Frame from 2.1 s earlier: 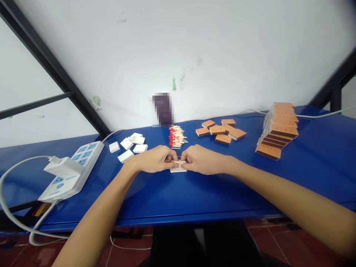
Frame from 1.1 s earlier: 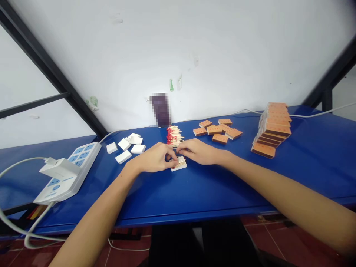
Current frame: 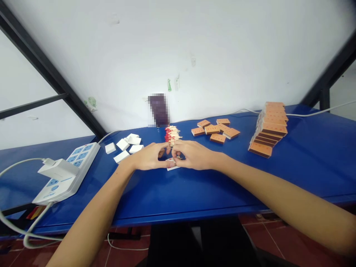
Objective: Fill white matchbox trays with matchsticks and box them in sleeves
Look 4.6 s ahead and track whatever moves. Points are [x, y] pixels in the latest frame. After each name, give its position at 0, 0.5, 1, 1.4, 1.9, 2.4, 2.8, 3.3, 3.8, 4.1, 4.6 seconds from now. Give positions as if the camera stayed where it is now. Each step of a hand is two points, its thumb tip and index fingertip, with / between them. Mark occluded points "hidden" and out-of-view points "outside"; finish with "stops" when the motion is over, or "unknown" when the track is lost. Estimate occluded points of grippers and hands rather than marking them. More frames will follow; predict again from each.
white matchbox tray: [173, 165] [175, 157] [176, 156] [179, 157] [181, 158] [180, 160] [179, 155] [178, 158] [176, 161] stops
left hand: [174, 164]/[169, 157] [174, 164]/[171, 156] [174, 162]/[175, 152] [177, 164]/[175, 156] [178, 166]/[177, 158] [178, 167]/[178, 159] [177, 162]/[175, 153] [169, 154]/[169, 147] [169, 149]/[168, 147] [169, 149]/[167, 150] [168, 151]/[167, 152]
right hand: [175, 160]/[177, 159] [183, 147]/[185, 148] [180, 156]/[180, 154] [179, 159]/[180, 155] [178, 151]/[183, 156] [181, 150]/[181, 156] [183, 147]/[180, 151] [180, 164]/[179, 156] [183, 147]/[180, 144] [180, 149]/[177, 147] [182, 147]/[180, 146]

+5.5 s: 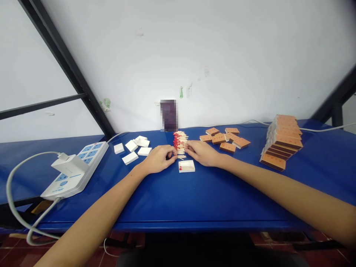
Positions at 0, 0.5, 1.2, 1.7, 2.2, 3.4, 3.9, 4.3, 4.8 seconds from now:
right hand: [187, 150]/[188, 153] [186, 150]/[187, 154] [190, 155]/[185, 156] [191, 156]/[185, 157] [192, 156]/[183, 158] [192, 156]/[182, 159] [191, 157]/[181, 157] stops

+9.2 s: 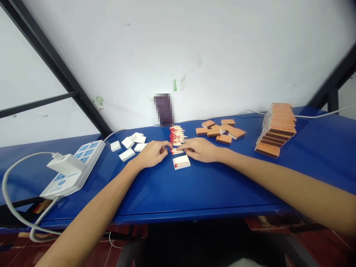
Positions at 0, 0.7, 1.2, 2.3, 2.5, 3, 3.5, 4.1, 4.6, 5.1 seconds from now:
small bunch of red-tipped matchsticks: [177, 151] [177, 152] [178, 152] [177, 151] [178, 152] [178, 151] [178, 149] [178, 150] [178, 153] [180, 158]
left hand: [166, 151]/[172, 149] [167, 151]/[172, 149] [167, 150]/[172, 149] [176, 153]/[175, 152] [176, 152]/[174, 154] [176, 153]/[173, 152] [175, 152]/[173, 152] [175, 153]/[174, 153] [178, 157]/[173, 161] [176, 157]/[176, 160]
right hand: [187, 151]/[176, 151] [188, 152]/[176, 152] [188, 151]/[176, 151] [181, 154]/[180, 153] [181, 153]/[180, 154] [182, 151]/[182, 153] [181, 151]/[184, 153] [179, 151]/[183, 152] [183, 154]/[186, 158] [185, 158]/[187, 159]

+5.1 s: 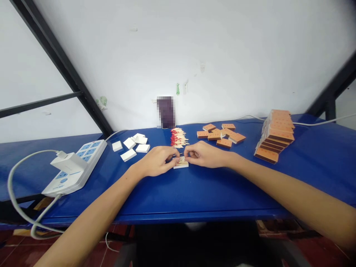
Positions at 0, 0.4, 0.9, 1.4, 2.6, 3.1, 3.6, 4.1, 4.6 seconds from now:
white matchbox tray: [181, 163] [180, 162] [180, 162] [179, 161] [182, 155] [181, 154] [180, 158] stops
left hand: [177, 159]/[177, 161] [173, 154]/[173, 155] [170, 149]/[170, 153] [173, 147]/[166, 154] [169, 146]/[158, 153] [173, 155]/[172, 151] [168, 143]/[162, 153] [169, 150]/[171, 150] [169, 150]/[171, 151]
right hand: [186, 160]/[188, 162] [186, 158]/[186, 159] [186, 159]/[185, 157] [183, 166]/[180, 159] [188, 159]/[178, 156] [186, 159]/[181, 156] [186, 162]/[181, 159] stops

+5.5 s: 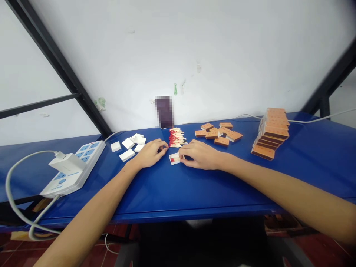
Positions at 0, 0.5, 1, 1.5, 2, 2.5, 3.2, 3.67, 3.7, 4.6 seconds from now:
right hand: [182, 160]/[184, 162] [182, 160]/[184, 162] [189, 147]/[184, 146] [184, 153]/[179, 151] [183, 161]/[178, 155] [183, 149]/[180, 148] stops

